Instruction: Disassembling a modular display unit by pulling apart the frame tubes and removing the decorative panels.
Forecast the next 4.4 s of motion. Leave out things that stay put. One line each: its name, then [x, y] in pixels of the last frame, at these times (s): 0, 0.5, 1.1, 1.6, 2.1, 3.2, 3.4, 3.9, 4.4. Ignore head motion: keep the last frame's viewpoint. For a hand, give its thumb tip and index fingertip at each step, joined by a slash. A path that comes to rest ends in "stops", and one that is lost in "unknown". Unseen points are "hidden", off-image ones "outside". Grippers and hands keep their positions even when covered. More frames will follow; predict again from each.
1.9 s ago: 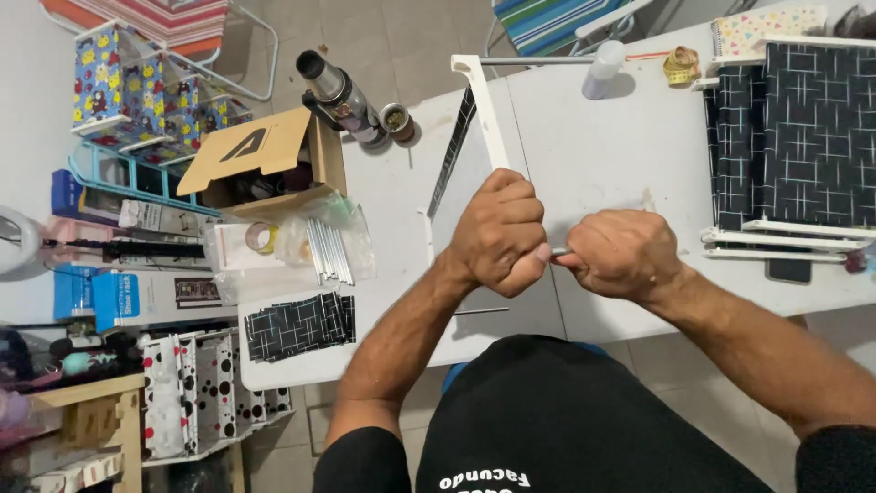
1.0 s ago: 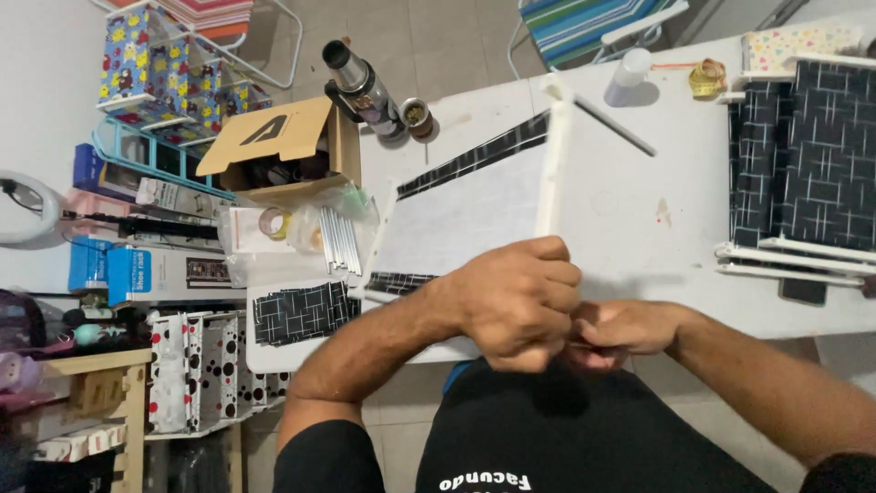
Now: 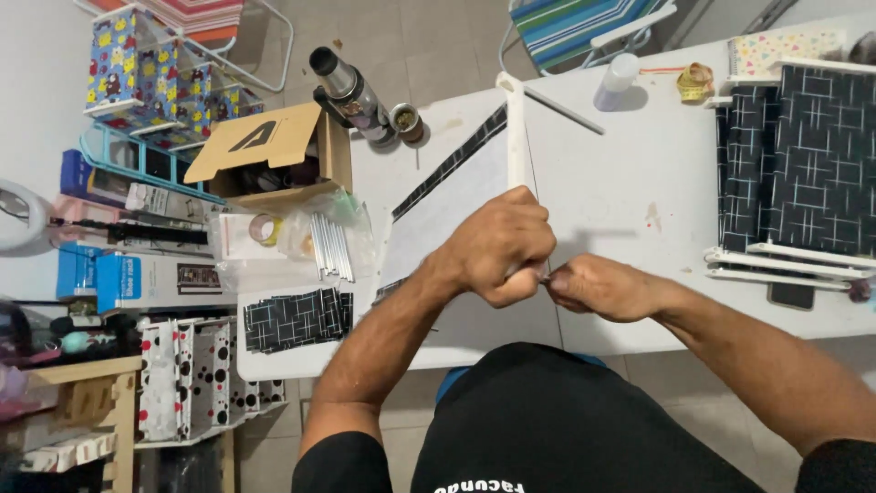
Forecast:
black patterned fabric panel: [445, 199] [476, 190] [495, 185] [477, 176] [465, 260] [489, 177] [466, 201] [519, 246] [515, 156]
white plastic side bracket: [517, 164] [500, 204] [509, 205] [482, 309] [497, 313] [474, 315] [472, 325] hidden hidden
white plastic side bracket with two long rods: [385, 260] [453, 242] [460, 178] [465, 125] [460, 218] [493, 100] [454, 155] [545, 181] [560, 96]
bunch of short metal tubes: [547, 279] [689, 144] [627, 115] [582, 251] [572, 254] [616, 298] [589, 314] [671, 143] [627, 190]
left hand: [538, 270]/[524, 270] [507, 320]/[489, 326] [389, 264]/[472, 203] [568, 264]/[547, 271] [535, 183]/[542, 215] [574, 268]/[544, 278] [555, 246]/[536, 263] [486, 389]/[463, 390] [471, 254]/[468, 186]
right hand: [546, 276]/[583, 305] [672, 136]/[700, 176] [617, 139]/[618, 154] [583, 274]/[595, 300] [579, 233]/[594, 232] [593, 310]/[597, 326] [594, 272]/[601, 282] [665, 156]/[654, 151] [598, 210]/[604, 225]

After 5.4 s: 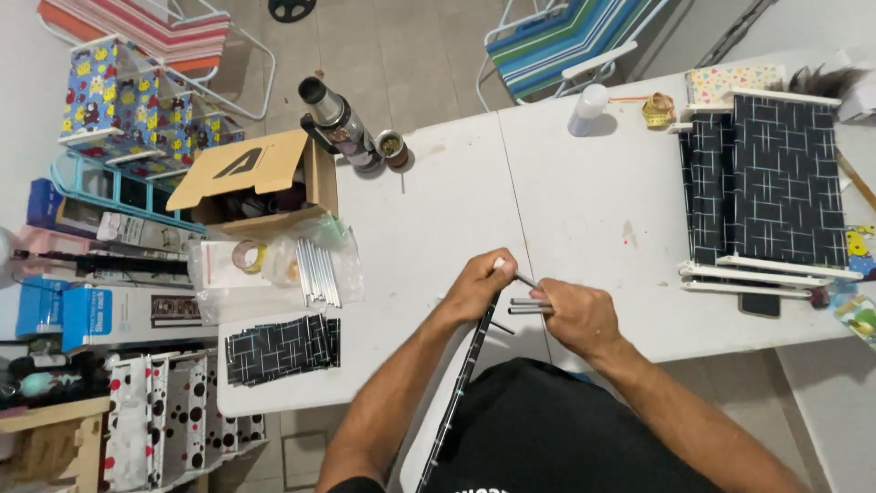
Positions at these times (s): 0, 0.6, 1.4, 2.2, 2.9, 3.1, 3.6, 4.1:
black patterned fabric panel: [445, 404] [427, 405] [430, 405] [429, 365] [442, 374] [453, 326] [435, 300] [436, 304]
white plastic side bracket with two long rods: [498, 266] [483, 274] [484, 286] [497, 330] [478, 371] [490, 343] [477, 331] [467, 323]
bunch of short metal tubes: [537, 307] [520, 317] [529, 317] [543, 273] [603, 286] [593, 245] [579, 240] [592, 271]
left hand: [513, 263]/[514, 278] [496, 274]/[496, 290] [500, 284]/[495, 302] [516, 467]/[509, 425] [538, 269]/[531, 285] [557, 240]/[543, 265] [535, 218]/[528, 249] [517, 202]/[510, 236]
right hand: [532, 292]/[544, 298] [522, 304]/[528, 306] [517, 310]/[529, 316] [527, 276]/[535, 305] [587, 301]/[581, 318] [570, 247]/[580, 285] [556, 250]/[582, 268] [583, 255]/[589, 267]

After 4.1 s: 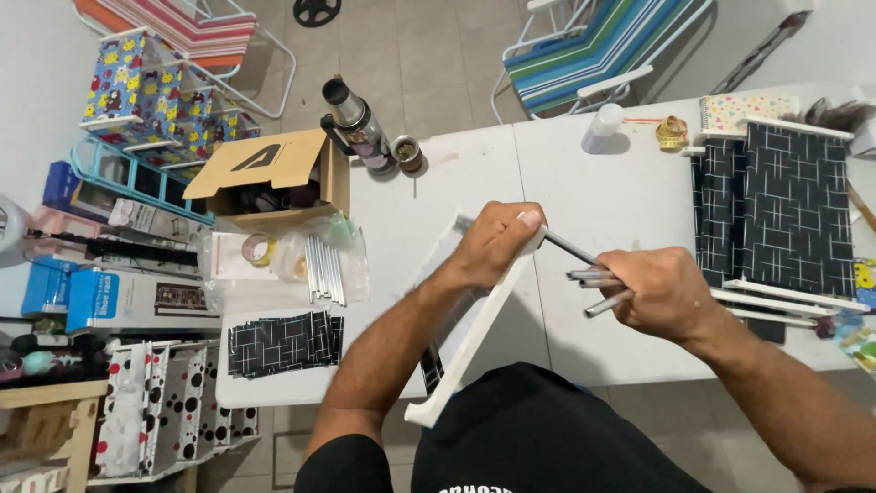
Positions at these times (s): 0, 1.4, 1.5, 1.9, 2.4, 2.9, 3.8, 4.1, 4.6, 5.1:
black patterned fabric panel: [452, 308] [450, 306] [453, 302] [459, 285] [510, 275] [510, 278] [487, 278] [487, 278] [487, 278] [499, 277]
white plastic side bracket: hidden hidden hidden hidden [578, 235] [574, 238] [551, 236] [551, 236] [551, 236] [563, 229]
white plastic side bracket with two long rods: [479, 329] [492, 329] [474, 294] [438, 294] [443, 314] [438, 321] [432, 326] [432, 326] [432, 326] [442, 330]
bunch of short metal tubes: [605, 283] [634, 276] [625, 271] [711, 298] [714, 350] [557, 341] [317, 271] [312, 260] [326, 264] [326, 264]
left hand: [536, 211]/[526, 245] [564, 221]/[543, 251] [502, 193]/[493, 203] [434, 187]/[460, 206] [400, 270]/[418, 264] [479, 304]/[475, 295] [304, 296]/[307, 278] [293, 268]/[300, 259] [354, 295]/[358, 291] [428, 301]/[420, 306]
right hand: [596, 267]/[602, 280] [615, 282]/[634, 296] [619, 287]/[628, 271] [683, 298]/[680, 300] [686, 336]/[688, 352] [539, 348]/[532, 340] [435, 369]/[434, 367] [434, 377]/[433, 376] [437, 371]/[438, 369] [564, 281]/[576, 271]

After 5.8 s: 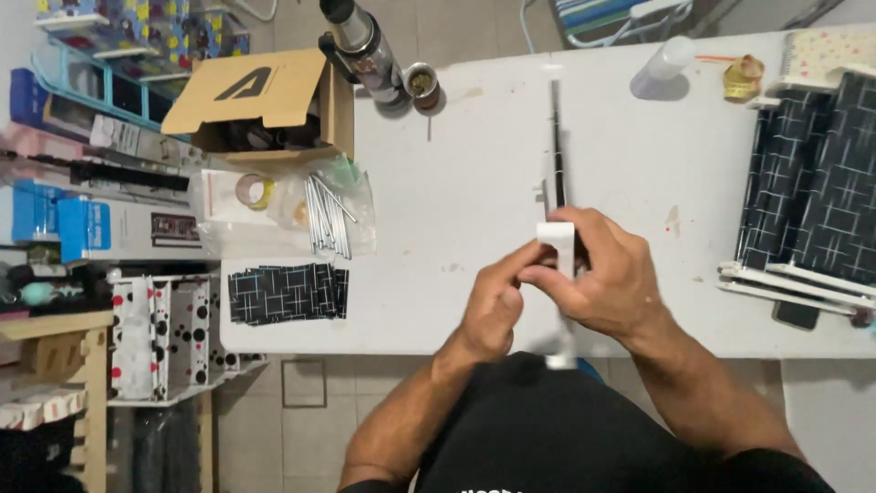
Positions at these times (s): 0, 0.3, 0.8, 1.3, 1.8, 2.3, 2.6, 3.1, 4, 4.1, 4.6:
black patterned fabric panel: [558, 178] [406, 316] [313, 453] [313, 454] [436, 354] [332, 394] [324, 420] [306, 423] [332, 395] [329, 396] [326, 413]
white plastic side bracket: [563, 281] [547, 364] outside outside [539, 352] [482, 428] [466, 464] outside [491, 440] [487, 457] [485, 474]
white plastic side bracket with two long rods: [554, 75] [342, 257] [297, 411] [292, 406] [403, 335] [299, 339] [276, 364] [264, 366] [277, 339] [282, 338] [286, 373]
left hand: [514, 289]/[558, 238] [491, 381]/[502, 332] outside/[438, 468] outside/[434, 480] [492, 485]/[489, 463] [461, 431]/[451, 414] [470, 450]/[472, 435] [455, 491]/[444, 475] [459, 465]/[447, 447] [456, 475]/[447, 464] [438, 467]/[435, 447]
right hand: [519, 270]/[550, 217] [553, 365]/[528, 343] outside outside [514, 387]/[523, 358] [456, 472]/[485, 381] [448, 445]/[463, 440] [442, 485]/[457, 490] [479, 438]/[494, 414] [476, 455]/[490, 439] outside/[495, 489]

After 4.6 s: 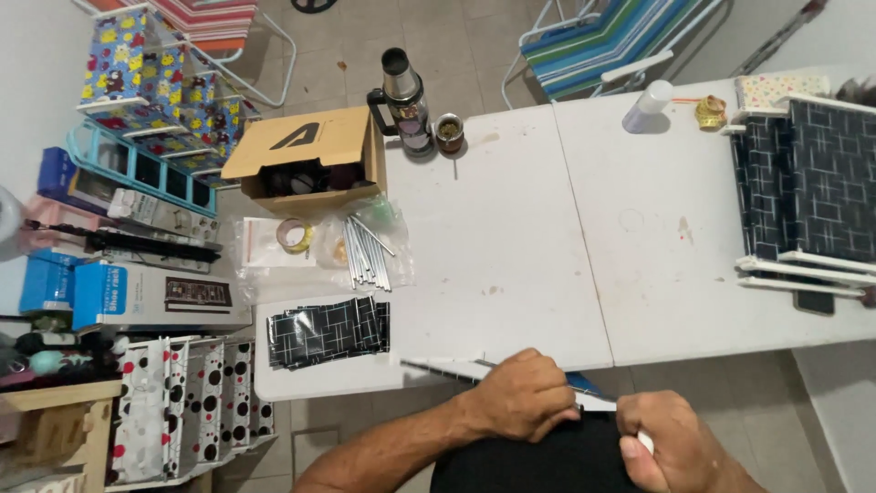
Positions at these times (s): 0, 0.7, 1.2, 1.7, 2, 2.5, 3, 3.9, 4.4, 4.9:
black patterned fabric panel: [463, 371] [519, 321] [473, 351] [445, 382] [521, 353] [488, 336] [470, 350] [558, 348] [475, 288] [481, 260]
white plastic side bracket: [623, 418] [574, 270] [591, 377] [607, 420] [683, 379] [653, 408] [620, 413] [704, 324] [607, 294] [611, 298]
white plastic side bracket with two long rods: [394, 359] [402, 343] [408, 331] [388, 376] [389, 362] [390, 339] [392, 317] [467, 325] [511, 330] [587, 297]
left hand: [578, 414]/[562, 405] [604, 235]/[608, 213] [585, 378]/[584, 360] [599, 413]/[582, 397] [606, 428]/[584, 416] [588, 391]/[572, 386] [610, 395]/[590, 390] [493, 346]/[490, 333] [372, 323]/[393, 317] [332, 327]/[363, 324]
right hand: [625, 438]/[629, 440] [586, 380]/[581, 364] [574, 417]/[602, 363] [587, 425]/[592, 406] [597, 455]/[613, 431] [595, 425]/[587, 383] [604, 424]/[636, 410] [774, 261]/[770, 273] [633, 332]/[653, 351] [633, 253]/[589, 265]

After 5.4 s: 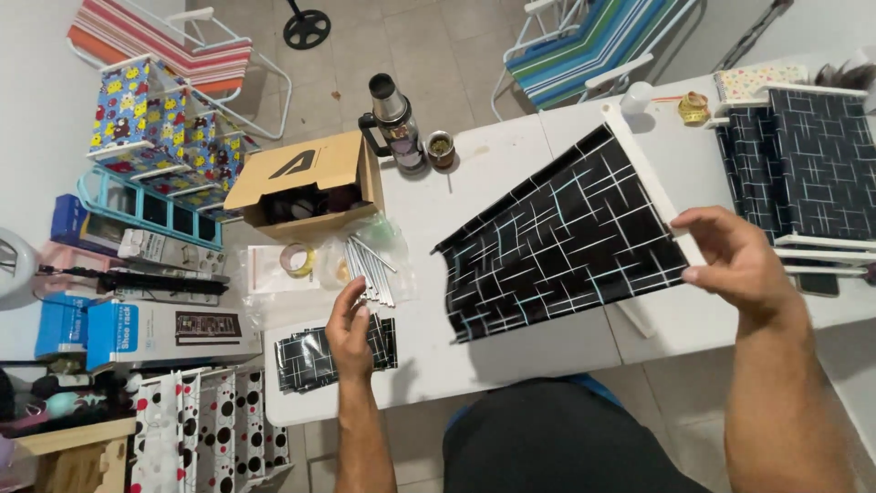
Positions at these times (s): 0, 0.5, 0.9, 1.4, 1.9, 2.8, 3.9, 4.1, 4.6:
black patterned fabric panel: [561, 240] [539, 289] [521, 328] [541, 324] [543, 325] [656, 366] [527, 332] [559, 302] [737, 231]
white plastic side bracket with two long rods: [654, 192] [523, 314] [460, 333] [479, 320] [482, 321] [529, 332] [418, 394] [403, 377] [451, 350]
left hand: [365, 309]/[362, 282] [515, 306]/[519, 305] [458, 341]/[462, 334] [473, 329]/[476, 322] [478, 330]/[481, 320] [533, 335]/[533, 322] [412, 374]/[421, 366] [394, 356]/[412, 359] [443, 323]/[454, 335]
right hand: [687, 274]/[675, 227] [559, 311]/[552, 321] [717, 353]/[708, 355] [730, 349]/[633, 286] [647, 333]/[630, 246] [529, 346]/[547, 348] [602, 281]/[607, 294] [650, 248]/[643, 254] [847, 189]/[832, 195]

